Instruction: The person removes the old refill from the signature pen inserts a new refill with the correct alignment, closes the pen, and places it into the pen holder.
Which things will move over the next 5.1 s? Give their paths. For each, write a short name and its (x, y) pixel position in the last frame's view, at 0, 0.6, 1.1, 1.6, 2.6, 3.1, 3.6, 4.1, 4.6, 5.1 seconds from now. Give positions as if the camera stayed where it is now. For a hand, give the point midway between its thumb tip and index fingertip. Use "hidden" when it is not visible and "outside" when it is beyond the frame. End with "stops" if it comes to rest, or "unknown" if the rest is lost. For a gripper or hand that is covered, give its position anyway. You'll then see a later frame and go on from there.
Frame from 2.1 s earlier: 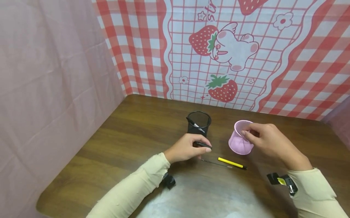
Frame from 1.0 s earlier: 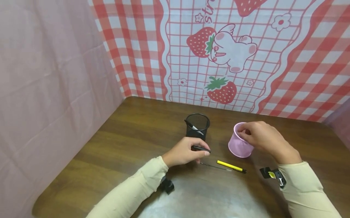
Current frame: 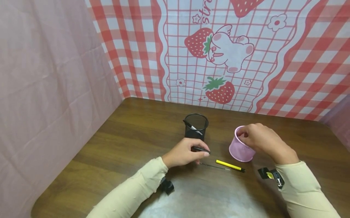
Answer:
right hand: (239, 138) (238, 137) (239, 137) (239, 136) (240, 132) (241, 131) (243, 130) (243, 129) (242, 131) (242, 133)

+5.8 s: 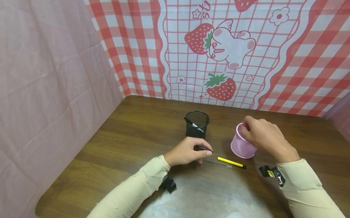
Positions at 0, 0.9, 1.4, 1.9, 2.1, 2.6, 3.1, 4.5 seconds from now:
thin pen refill: hidden (247, 133) (246, 130) (246, 129) (246, 129) (247, 126) (248, 126) (236, 136)
right hand: (243, 129) (242, 126) (241, 124) (241, 124) (240, 124) (241, 123) (244, 123) (235, 139)

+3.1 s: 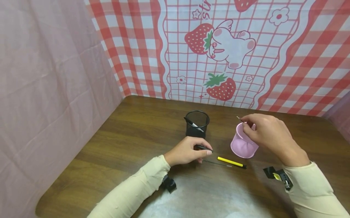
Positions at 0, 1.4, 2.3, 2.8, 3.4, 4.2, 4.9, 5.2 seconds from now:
thin pen refill: (248, 125) (236, 136) (231, 144) (229, 147) (226, 151) (223, 151) (218, 149) (217, 148)
right hand: (244, 123) (235, 139) (230, 146) (228, 149) (225, 152) (221, 153) (219, 151) (219, 151)

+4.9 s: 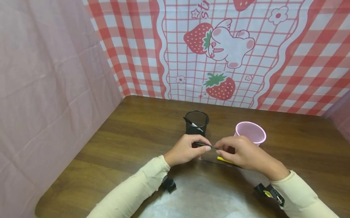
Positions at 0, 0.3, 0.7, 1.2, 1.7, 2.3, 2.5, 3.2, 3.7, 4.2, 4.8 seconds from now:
black pen grip section: (202, 144) (201, 143) (201, 143) (201, 143) (202, 144) (199, 141) (197, 138) (197, 140) stops
thin pen refill: (218, 149) (216, 148) (216, 146) (214, 147) (215, 147) (213, 144) (211, 141) (210, 142) stops
left hand: (213, 147) (213, 146) (212, 145) (213, 147) (214, 147) (211, 143) (209, 140) (209, 142) stops

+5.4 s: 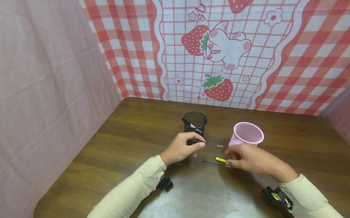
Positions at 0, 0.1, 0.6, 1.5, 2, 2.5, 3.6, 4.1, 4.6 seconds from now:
yellow pen barrel: (225, 161) (227, 162) (227, 162) (226, 162) (226, 162) (225, 160) (224, 155) (225, 154) (226, 153)

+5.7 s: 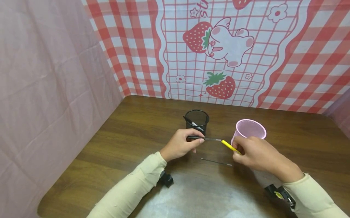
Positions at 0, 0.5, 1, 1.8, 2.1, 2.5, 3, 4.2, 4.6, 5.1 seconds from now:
yellow pen barrel: (232, 148) (231, 148) (229, 148) (225, 147) (223, 147) stops
right hand: (238, 153) (237, 152) (235, 152) (230, 150) (227, 150) (226, 150) (226, 148) stops

